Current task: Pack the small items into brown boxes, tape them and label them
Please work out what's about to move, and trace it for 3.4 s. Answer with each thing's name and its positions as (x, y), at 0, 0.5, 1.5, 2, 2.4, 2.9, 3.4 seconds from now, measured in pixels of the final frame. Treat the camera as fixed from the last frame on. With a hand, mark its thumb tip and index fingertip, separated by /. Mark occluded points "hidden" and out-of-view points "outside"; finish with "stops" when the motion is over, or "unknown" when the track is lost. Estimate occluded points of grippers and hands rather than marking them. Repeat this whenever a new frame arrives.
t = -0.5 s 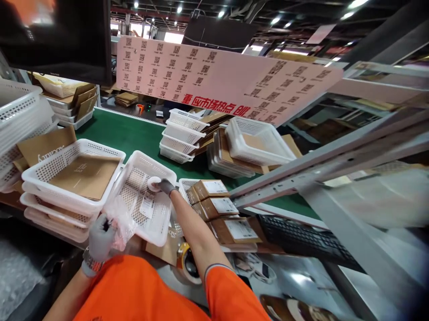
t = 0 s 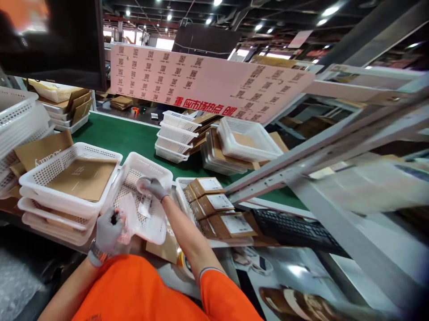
white round jar: (143, 185) (182, 233) (193, 268) (168, 277) (169, 282) (180, 282) (179, 295)
clear bubble wrap pouch: (126, 221) (160, 233) (173, 258) (157, 261) (160, 266) (173, 260) (175, 278)
left hand: (122, 214)/(120, 218) (160, 220)/(161, 224) (177, 258)/(173, 265) (155, 270)/(152, 274) (155, 273)/(156, 277) (173, 279)/(172, 283) (172, 287)/(170, 294)
right hand: (142, 183)/(146, 183) (183, 232)/(171, 229) (190, 267)/(198, 260) (159, 273)/(170, 263) unknown

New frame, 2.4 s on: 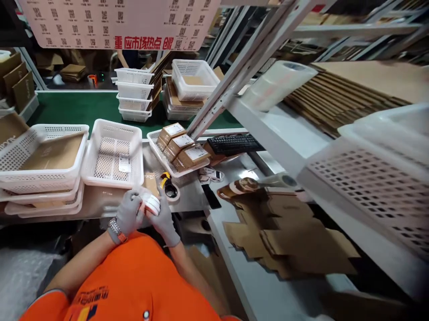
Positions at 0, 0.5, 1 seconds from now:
white round jar: (152, 205) (162, 203) (163, 211)
clear bubble wrap pouch: (145, 200) (157, 193) (161, 204)
left hand: (141, 203)/(142, 206) (155, 202)/(156, 205) (156, 208)/(157, 213)

